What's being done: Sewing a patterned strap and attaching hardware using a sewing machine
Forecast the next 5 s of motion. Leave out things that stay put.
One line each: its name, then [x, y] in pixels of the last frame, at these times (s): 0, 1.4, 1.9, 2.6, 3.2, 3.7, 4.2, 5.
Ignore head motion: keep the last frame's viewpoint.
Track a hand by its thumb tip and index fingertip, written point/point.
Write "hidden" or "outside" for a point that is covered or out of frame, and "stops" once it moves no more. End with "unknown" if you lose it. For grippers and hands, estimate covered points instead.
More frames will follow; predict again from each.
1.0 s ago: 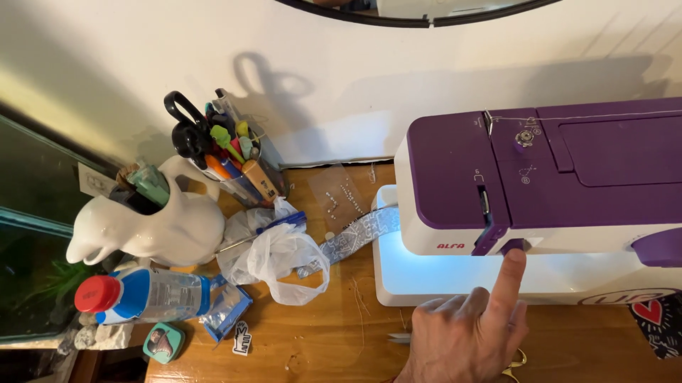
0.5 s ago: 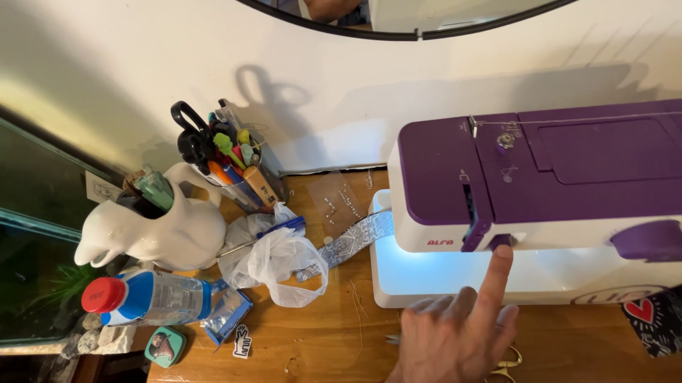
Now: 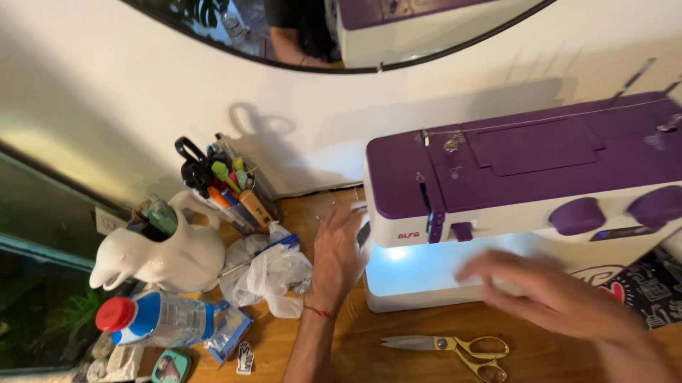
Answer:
grey patterned fabric strap: [363, 232] [373, 251] [363, 244] [310, 302] [321, 341] [321, 361] [316, 358] outside
gold-handled scissors: [450, 345] [450, 345] [450, 345] [450, 345] [438, 354] [355, 367] [340, 334] outside
left hand: [360, 231]/[370, 213] [383, 252]/[367, 236] [363, 260]/[361, 253] [308, 290]/[309, 292] [317, 311]/[309, 293] [314, 308]/[304, 289] [304, 311]/[298, 290] outside/[487, 381]

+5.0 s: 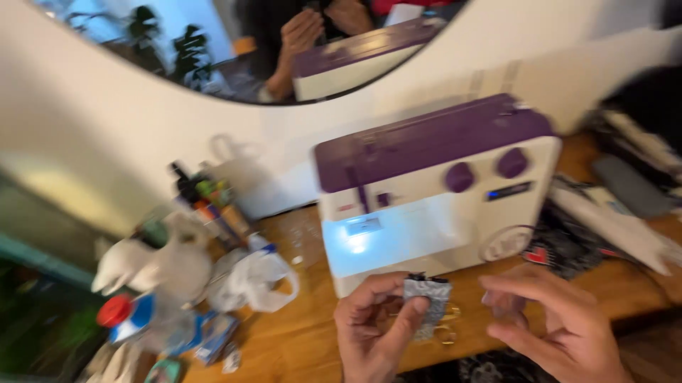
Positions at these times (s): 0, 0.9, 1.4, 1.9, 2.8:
grey patterned fabric strap: [428, 303] outside outside outside outside
left hand: [422, 300]/[410, 287] outside outside outside outside
right hand: [490, 323]/[482, 275] outside outside outside outside

